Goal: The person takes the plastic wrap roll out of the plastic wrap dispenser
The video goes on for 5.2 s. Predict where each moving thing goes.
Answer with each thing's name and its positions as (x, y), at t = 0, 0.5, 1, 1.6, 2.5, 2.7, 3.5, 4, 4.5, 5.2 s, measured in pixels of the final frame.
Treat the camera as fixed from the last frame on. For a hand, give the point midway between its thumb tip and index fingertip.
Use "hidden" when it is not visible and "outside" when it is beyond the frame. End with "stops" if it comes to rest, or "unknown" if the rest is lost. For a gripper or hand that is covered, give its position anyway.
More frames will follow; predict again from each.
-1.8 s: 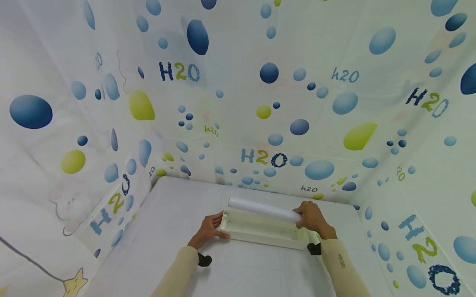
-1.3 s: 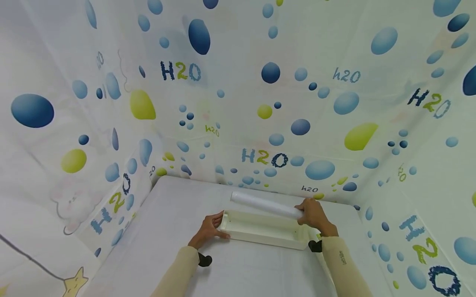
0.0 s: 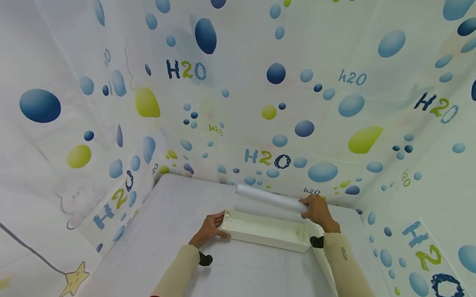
right hand: (297, 209) (295, 208) (293, 207) (293, 207) (293, 208) (292, 208) (289, 207) (287, 206) (286, 207) (286, 209)

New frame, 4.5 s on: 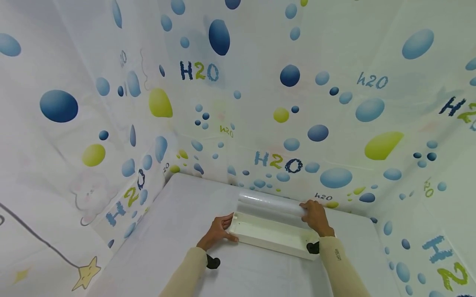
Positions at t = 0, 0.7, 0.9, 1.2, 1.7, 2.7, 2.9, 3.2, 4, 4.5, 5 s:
plastic wrap roll: (274, 203) (275, 206) (276, 206) (275, 206) (274, 206) (275, 209) (274, 208) (274, 210) (273, 211) stops

